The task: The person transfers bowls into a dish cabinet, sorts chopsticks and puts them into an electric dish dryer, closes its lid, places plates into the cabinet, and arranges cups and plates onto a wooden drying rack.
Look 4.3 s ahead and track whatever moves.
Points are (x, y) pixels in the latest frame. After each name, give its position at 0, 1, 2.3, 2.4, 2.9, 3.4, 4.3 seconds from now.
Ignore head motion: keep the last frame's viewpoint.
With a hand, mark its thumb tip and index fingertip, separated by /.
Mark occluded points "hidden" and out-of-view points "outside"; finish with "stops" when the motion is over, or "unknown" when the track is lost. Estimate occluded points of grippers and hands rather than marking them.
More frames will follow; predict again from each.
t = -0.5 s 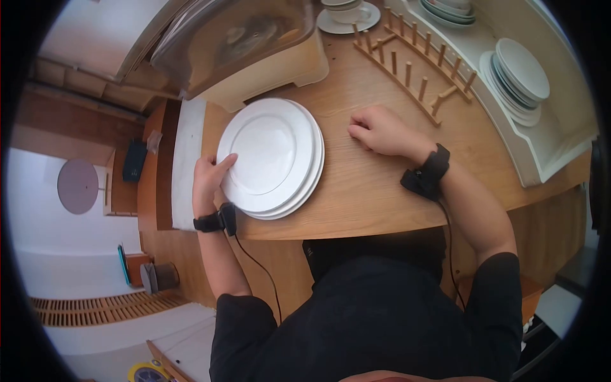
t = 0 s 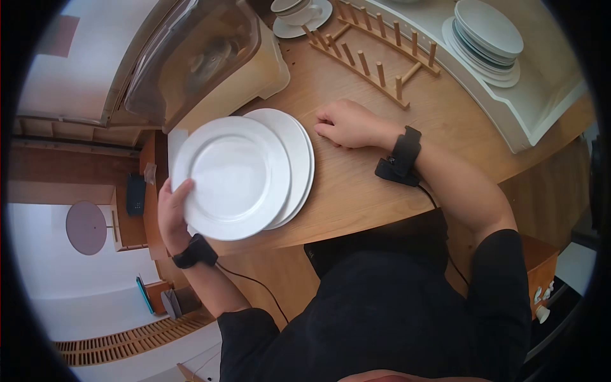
white wide-rimmed plate: (231, 178) outside (305, 13) stops
smooth white plate: (289, 158) (289, 158) (289, 158) (246, 172) (255, 171) (226, 168) outside
left hand: (190, 180)/(190, 173) outside (230, 174)/(216, 183) (225, 173)/(212, 183) (223, 167)/(225, 170) (168, 167)/(173, 159) outside

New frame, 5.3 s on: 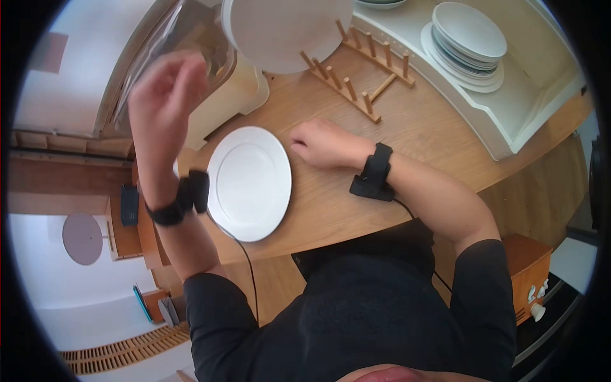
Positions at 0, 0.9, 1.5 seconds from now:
large white rimmed plate: (249, 183) (237, 180) (262, 30)
left hand: (198, 63)/(198, 60) (183, 182)/(186, 180) (169, 4)/(164, 19)

